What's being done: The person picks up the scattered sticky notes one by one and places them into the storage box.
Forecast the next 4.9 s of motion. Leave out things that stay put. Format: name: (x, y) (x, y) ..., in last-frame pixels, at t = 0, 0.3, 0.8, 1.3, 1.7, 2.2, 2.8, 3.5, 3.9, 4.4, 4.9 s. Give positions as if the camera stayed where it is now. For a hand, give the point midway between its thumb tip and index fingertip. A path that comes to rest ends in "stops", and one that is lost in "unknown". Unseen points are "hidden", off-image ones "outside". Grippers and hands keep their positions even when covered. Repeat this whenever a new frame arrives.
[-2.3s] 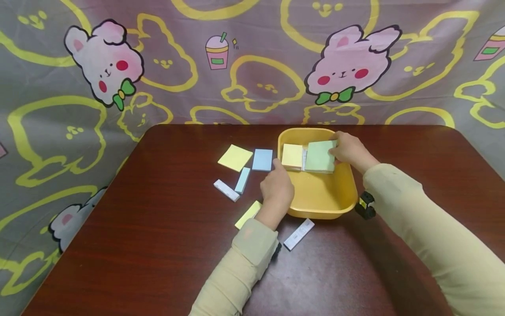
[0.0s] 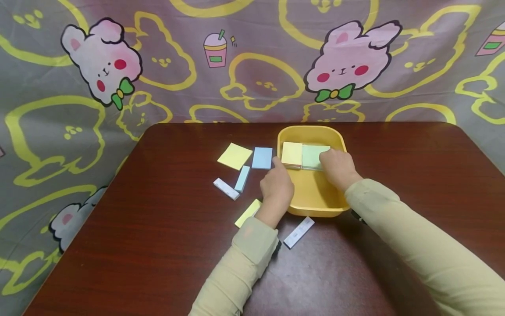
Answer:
yellow square sticky note pad: (234, 156) (234, 156) (234, 156) (234, 156) (234, 156) (234, 156) (237, 157) (237, 157) (233, 156) (236, 143) (293, 127)
left hand: (281, 172) (280, 172) (281, 172) (280, 169) (280, 167) (260, 141) (222, 152) (229, 161) (224, 159) (224, 139) (279, 127)
right hand: (330, 165) (330, 165) (329, 168) (338, 158) (347, 165) (348, 168) stops

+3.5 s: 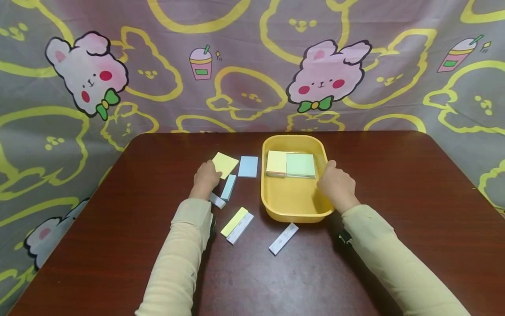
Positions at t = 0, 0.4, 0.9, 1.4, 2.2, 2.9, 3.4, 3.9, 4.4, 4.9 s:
yellow square sticky note pad: (223, 165) (219, 164) (222, 151) (276, 136) (302, 162) stops
left hand: (215, 169) (210, 167) (211, 148) (263, 135) (292, 159) (301, 167) (299, 174) stops

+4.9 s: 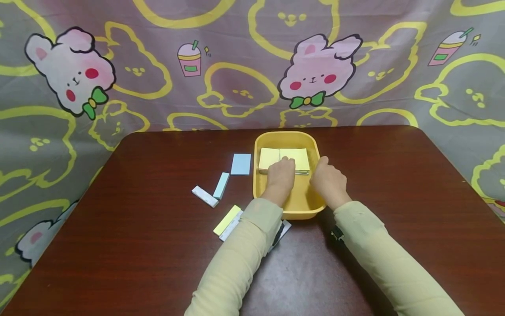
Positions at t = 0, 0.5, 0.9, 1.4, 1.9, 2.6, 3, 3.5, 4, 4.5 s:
blue rectangular sticky note pad: (241, 164) (241, 164) (241, 164) (241, 164) (243, 162) (241, 163) (244, 163) (244, 160) (245, 161) (244, 154)
left hand: (290, 169) (295, 167) (293, 153) (242, 135) (239, 161) (241, 169) (242, 169) (239, 165) (237, 160) (237, 157)

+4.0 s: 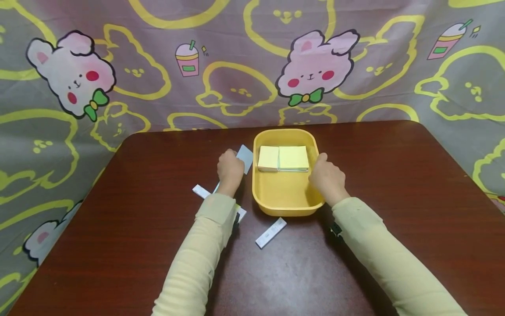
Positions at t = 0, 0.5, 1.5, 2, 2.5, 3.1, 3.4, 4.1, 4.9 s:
blue rectangular sticky note pad: (244, 159) (242, 153) (267, 140) (273, 152) (273, 154) (272, 153) (271, 153) (269, 153) (268, 157)
left hand: (236, 158) (236, 156) (260, 140) (266, 154) (268, 155) (271, 159) (274, 160) (276, 162) (264, 145)

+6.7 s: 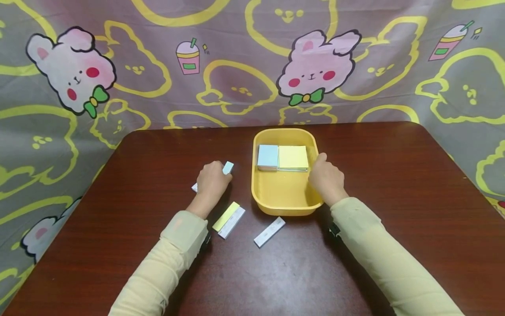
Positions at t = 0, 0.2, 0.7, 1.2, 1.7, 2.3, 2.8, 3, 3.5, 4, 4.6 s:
narrow light teal sticky note pad: (226, 171) (230, 168) (244, 162) (260, 161) (273, 174) hidden hidden hidden hidden hidden hidden
left hand: (224, 178) (228, 174) (245, 158) (260, 153) (268, 170) (271, 179) (270, 177) (269, 177) (271, 180) (272, 177) (278, 176)

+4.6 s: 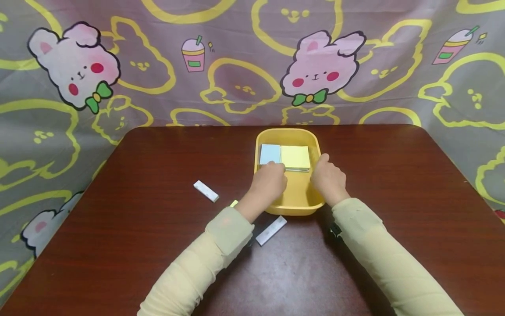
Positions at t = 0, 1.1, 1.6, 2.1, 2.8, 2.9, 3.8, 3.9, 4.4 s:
narrow pale lilac sticky note pad: (207, 190) (210, 192) (207, 189) (209, 182) (224, 169) (229, 166) (268, 167) (270, 168) (276, 178)
left hand: (280, 175) (208, 186) (203, 190) (205, 175) (223, 157) (227, 154) (265, 152) (268, 154) (277, 163)

